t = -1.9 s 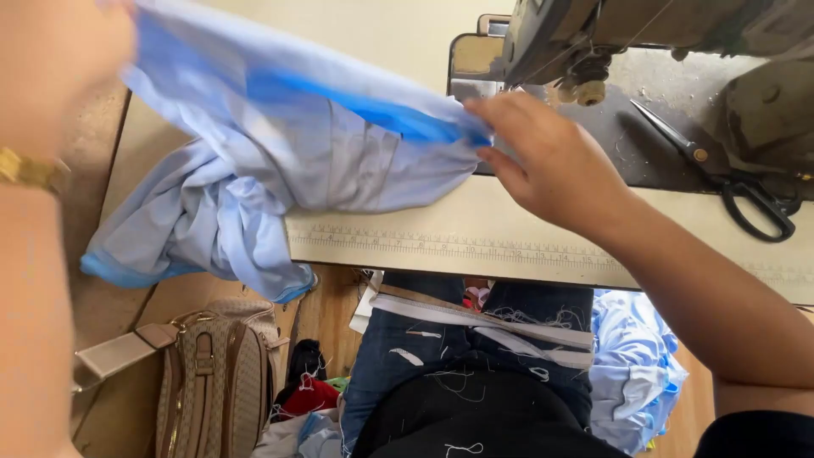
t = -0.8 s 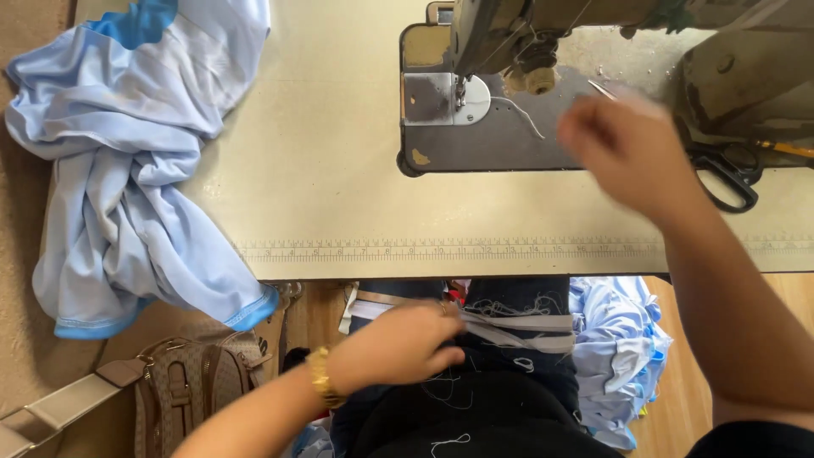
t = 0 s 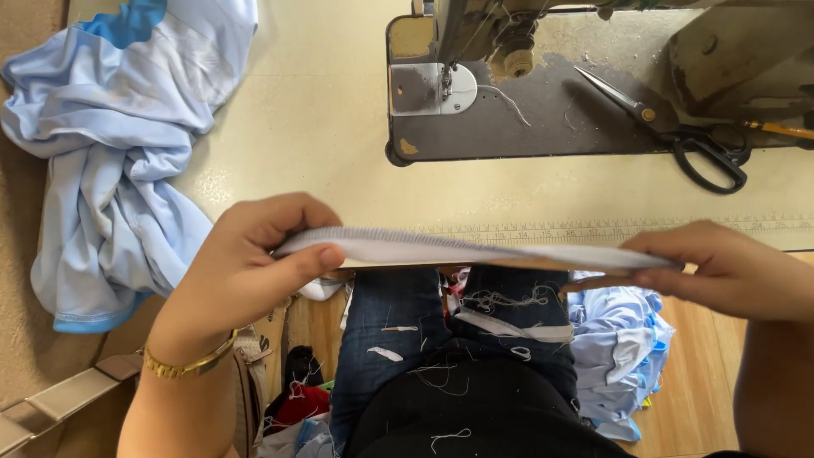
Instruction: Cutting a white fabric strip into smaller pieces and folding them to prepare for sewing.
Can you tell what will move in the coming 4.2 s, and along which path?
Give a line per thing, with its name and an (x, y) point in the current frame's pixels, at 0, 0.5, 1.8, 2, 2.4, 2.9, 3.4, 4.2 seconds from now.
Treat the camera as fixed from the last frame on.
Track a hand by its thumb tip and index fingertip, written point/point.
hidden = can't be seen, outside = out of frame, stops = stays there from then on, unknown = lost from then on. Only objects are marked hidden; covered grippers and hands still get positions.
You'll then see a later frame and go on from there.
long white fabric strip: (471, 252) (499, 309) (382, 71) (420, 170) (383, 212) (416, 235) (403, 242) (393, 302)
left hand: (337, 250)/(335, 253) (360, 313)/(345, 321) outside outside (414, 175)/(442, 158) (432, 184)/(450, 177) (407, 227)/(417, 188) (389, 272)/(409, 287)
right hand: (642, 280)/(612, 274) (677, 314)/(668, 283) unknown

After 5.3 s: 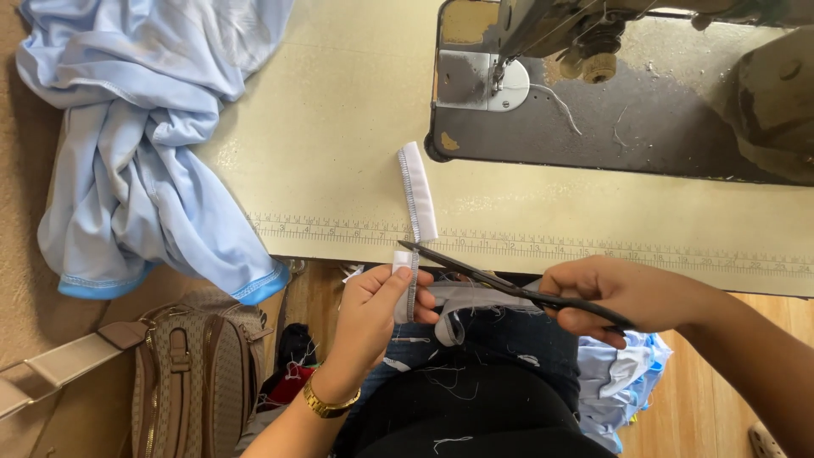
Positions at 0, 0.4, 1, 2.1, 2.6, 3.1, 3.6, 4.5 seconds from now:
black-handled scissors: (515, 290) (530, 232) (476, 144) (585, 284) (532, 290) (519, 278) (582, 256) (724, 106)
long white fabric strip: (410, 299) (412, 296) (464, 273) (405, 242) (406, 249) (405, 248) (384, 266) (417, 244)
white fabric piece: hidden hidden hidden hidden hidden hidden (527, 169) (506, 180)
left hand: (407, 267)/(431, 283) (410, 276)/(438, 287) (479, 296)/(499, 309) (373, 266)/(387, 276) (382, 275)/(398, 285) (381, 273)/(396, 285) (376, 276)/(391, 286) (417, 207)/(440, 188)
right hand: (566, 322)/(563, 322) (552, 269)/(554, 273) (481, 204)/(501, 184) (629, 329)/(579, 303) (569, 318)/(547, 341) (534, 314)/(548, 330) (595, 293)/(592, 299) (586, 178)/(586, 178)

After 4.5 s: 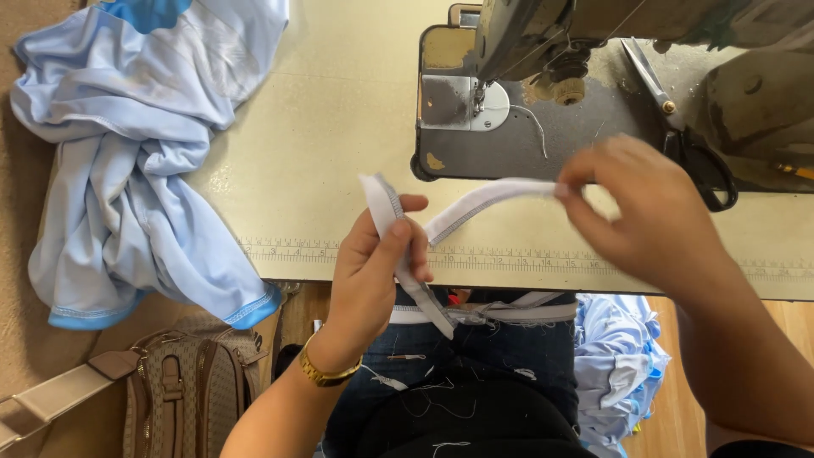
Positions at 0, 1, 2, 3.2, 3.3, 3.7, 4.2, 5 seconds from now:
long white fabric strip: (404, 261) (484, 242) (510, 301) (496, 276) (497, 276) (488, 281) (491, 268) (514, 249)
white fabric piece: (490, 195) (470, 220) (518, 254) (507, 264) (507, 264) (503, 267) (515, 237) (577, 188)
loose white thread: hidden (513, 225) (613, 165) stops
left hand: (402, 225)/(425, 205) (499, 266)/(510, 205) (502, 291)/(510, 272) (516, 267)/(519, 241) (514, 264)/(520, 241) (509, 268)/(490, 229) (509, 267)/(501, 231) (502, 259)/(504, 267)
right hand: (564, 191)/(564, 191) (510, 227)/(515, 237) (524, 271)/(528, 269) (525, 253)/(537, 260) (526, 251)/(536, 262) (518, 256)/(532, 255) (539, 200)/(555, 202) (644, 116)/(665, 113)

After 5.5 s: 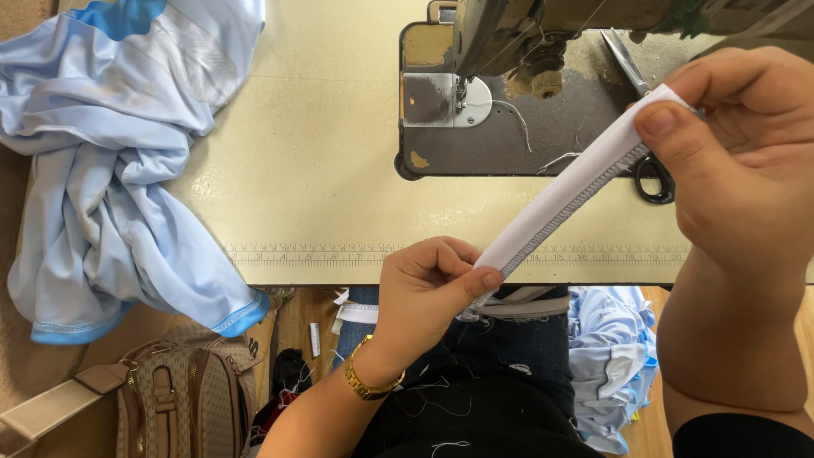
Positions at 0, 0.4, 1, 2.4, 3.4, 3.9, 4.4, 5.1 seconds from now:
black-handled scissors: (636, 79) (636, 79) (658, 115) (560, 297) (689, 120) stops
long white fabric strip: (502, 257) (498, 282) (446, 259) (442, 282) (443, 291) (369, 320) (454, 287) (454, 287)
white fabric piece: (572, 184) (569, 203) (491, 183) (493, 182) (489, 183) (477, 200) (477, 200) (467, 161)
loose white thread: (560, 159) (560, 159) (560, 159) (560, 159) (560, 159) (562, 152) (564, 146) (673, 85)
left hand: (498, 277)/(462, 292) (481, 301)/(467, 264) (458, 237)/(467, 225) (462, 268)/(475, 231) (456, 271)/(465, 225) (291, 296)/(288, 239) (186, 224)/(124, 195) (449, 184)/(432, 207)
right hand: (651, 101)/(671, 94) (644, 103)/(663, 99) (651, 146)/(673, 129) (606, 352)/(620, 339) (601, 178)/(608, 142) (537, 141)/(517, 117) (580, 148)/(583, 145) (554, 106)/(547, 99)

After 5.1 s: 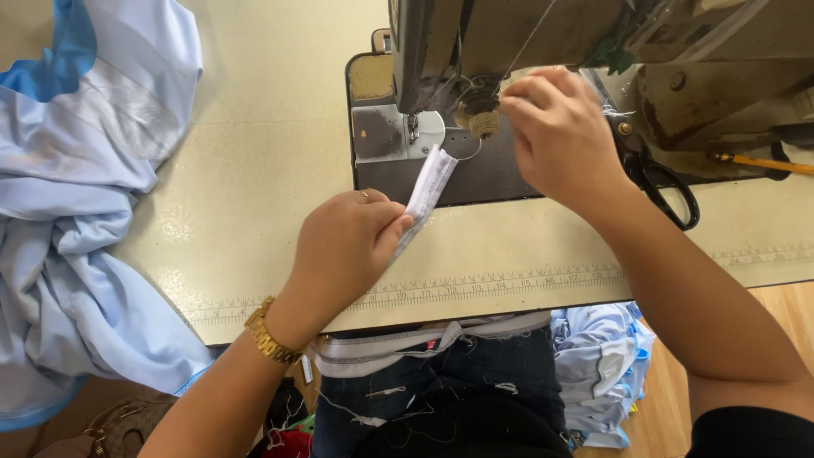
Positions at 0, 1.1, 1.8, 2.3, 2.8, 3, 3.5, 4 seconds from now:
white fabric piece: (426, 191) (401, 240) (407, 230) (420, 222) (425, 203) (419, 203) (424, 194) (428, 184)
white fabric piece: hidden (492, 144) (524, 144) (553, 141) stops
left hand: (407, 220)/(392, 244) (411, 256)/(399, 272) (405, 238)/(405, 246) (415, 225)/(417, 225) (405, 199)/(413, 184) (413, 201)/(408, 181) (400, 206)/(387, 182) (426, 228)/(422, 212)
right hand: (507, 130)/(499, 123) (549, 123)/(550, 114) (533, 144)/(536, 136) (424, 207)/(413, 211) (420, 213)/(431, 225) (428, 209)/(433, 225) (429, 218)/(446, 231) (434, 202)/(435, 199)

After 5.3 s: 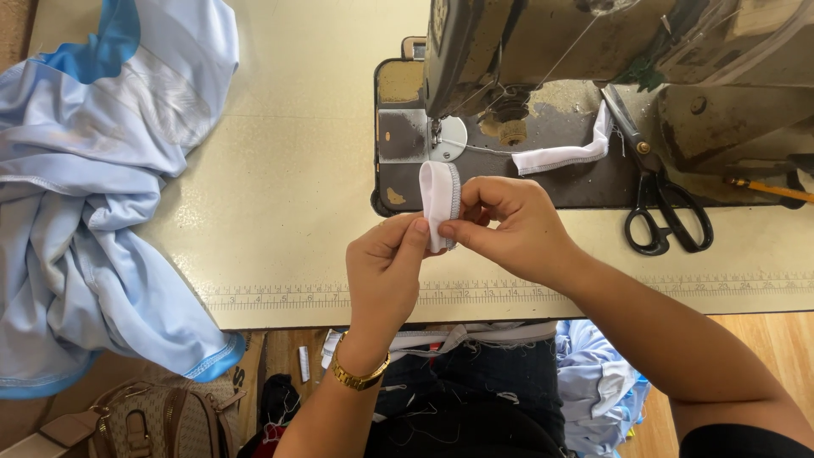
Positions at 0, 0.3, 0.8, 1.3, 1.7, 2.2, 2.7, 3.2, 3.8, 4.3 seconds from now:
white fabric piece: (440, 204) (438, 206) (437, 203) (441, 217) (407, 211) (439, 215) (427, 183) (425, 184) (443, 175) (442, 176)
left hand: (420, 223)/(437, 219) (421, 222)/(438, 222) (438, 233)/(440, 222) (438, 241)/(443, 231) (381, 236)/(396, 226) (403, 225)/(413, 219) (393, 193)/(393, 203) (408, 206)/(390, 205) (434, 190)/(419, 198) (436, 189)/(420, 196)
right hand: (444, 225)/(454, 221) (445, 227)/(455, 222) (443, 227)/(453, 222) (453, 226)/(441, 193) (486, 178)/(471, 167) (433, 247)/(424, 191) (456, 173)/(458, 183) (465, 181)/(456, 183) (476, 183)/(459, 182) (462, 186)/(460, 183)

